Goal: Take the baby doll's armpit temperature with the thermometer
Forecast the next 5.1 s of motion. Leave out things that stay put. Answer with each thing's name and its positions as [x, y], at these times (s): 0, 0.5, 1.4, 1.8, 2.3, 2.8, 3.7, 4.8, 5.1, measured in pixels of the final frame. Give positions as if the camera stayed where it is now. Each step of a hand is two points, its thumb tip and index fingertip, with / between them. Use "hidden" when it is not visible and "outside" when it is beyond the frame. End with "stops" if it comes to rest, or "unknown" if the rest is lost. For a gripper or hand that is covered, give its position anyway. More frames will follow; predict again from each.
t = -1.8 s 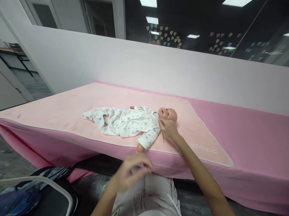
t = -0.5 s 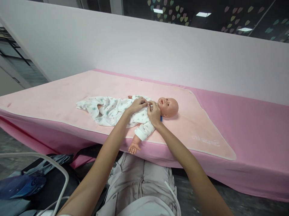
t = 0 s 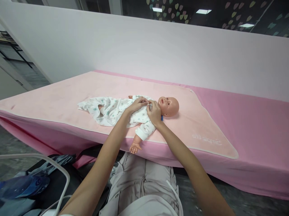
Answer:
left hand: [148, 102]/[148, 103] [148, 103]/[149, 103] [137, 106]/[139, 108] [137, 107]/[138, 108] [138, 110]/[139, 110] [139, 107]/[139, 107] [141, 110]/[140, 107] [141, 111]/[140, 107] [139, 110]/[141, 109]

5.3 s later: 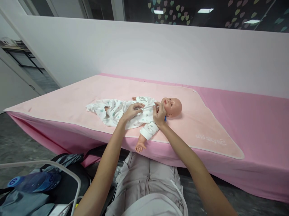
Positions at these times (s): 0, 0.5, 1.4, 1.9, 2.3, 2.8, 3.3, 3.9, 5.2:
left hand: [143, 111]/[144, 110] [143, 111]/[142, 110] [143, 110]/[144, 109] [142, 110]/[144, 110] [140, 108]/[142, 108] [132, 110]/[135, 111] [129, 112]/[131, 112] [133, 113]/[133, 112] [133, 113]/[133, 111]

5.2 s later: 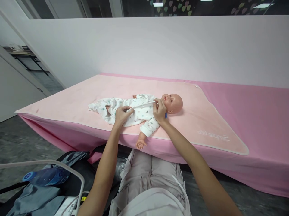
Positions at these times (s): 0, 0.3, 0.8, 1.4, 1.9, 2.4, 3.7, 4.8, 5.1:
white patterned baby onesie: [132, 112] [132, 112] [132, 111] [132, 112] [132, 112] [132, 113] [127, 111] stops
left hand: [133, 110]/[133, 109] [133, 110]/[133, 109] [133, 112]/[133, 109] [134, 112]/[133, 110] [132, 111]/[133, 110] [133, 104]/[132, 108] [142, 95]/[144, 95] [142, 96]/[144, 95] [142, 93]/[144, 96]
right hand: [156, 103]/[153, 101] [156, 103]/[153, 101] [156, 102]/[153, 101] [156, 103]/[153, 101] [156, 103]/[153, 101] [157, 106]/[154, 104] [180, 122]/[177, 127] [152, 98]/[149, 97] [153, 99]/[151, 100]

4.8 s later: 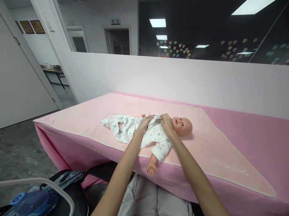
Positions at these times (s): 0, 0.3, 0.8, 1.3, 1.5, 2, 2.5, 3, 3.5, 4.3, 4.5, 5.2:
left hand: [155, 116]/[156, 116] [155, 114]/[155, 116] [154, 117]/[154, 114] [153, 118]/[149, 118] stops
right hand: [163, 119]/[160, 118] [163, 120]/[161, 121] [164, 121]/[161, 121] [167, 125]/[164, 125] [181, 119]/[178, 118] [189, 118]/[185, 119] [192, 122]/[185, 122] [191, 123]/[184, 121] stops

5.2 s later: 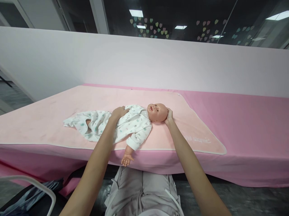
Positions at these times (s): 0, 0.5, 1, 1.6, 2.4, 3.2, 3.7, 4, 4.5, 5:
glass thermometer with blue end: hidden hidden hidden hidden hidden hidden hidden [134, 110] [133, 110] [128, 107]
left hand: [128, 110]/[126, 110] [129, 110]/[126, 109] [128, 110]/[125, 109] [129, 110]/[125, 109] [136, 112]/[136, 113] [128, 106]/[131, 106] [128, 107]/[131, 108] [129, 107]/[132, 107] [126, 111]/[127, 106] [122, 107]/[120, 101]
right hand: [165, 108]/[161, 107] [166, 108]/[160, 108] [166, 108]/[160, 108] [166, 108]/[160, 107] [168, 106]/[166, 107] [140, 110]/[138, 112] [139, 109]/[136, 108] [144, 105]/[142, 104] [147, 104]/[148, 103] [142, 107]/[141, 107]

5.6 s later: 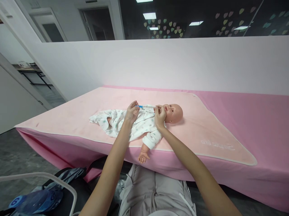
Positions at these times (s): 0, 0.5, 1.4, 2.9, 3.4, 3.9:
glass thermometer with blue end: [146, 107] [147, 108] [148, 109] [168, 131] [168, 131] hidden
left hand: [139, 107]/[136, 101] [139, 107]/[136, 102] [140, 109]/[139, 103] [154, 113]/[154, 113] [153, 112]/[152, 112] [152, 111]/[152, 111]
right hand: [157, 107]/[156, 107] [158, 107]/[156, 107] [159, 108]/[156, 108] [149, 140]/[149, 143] unknown

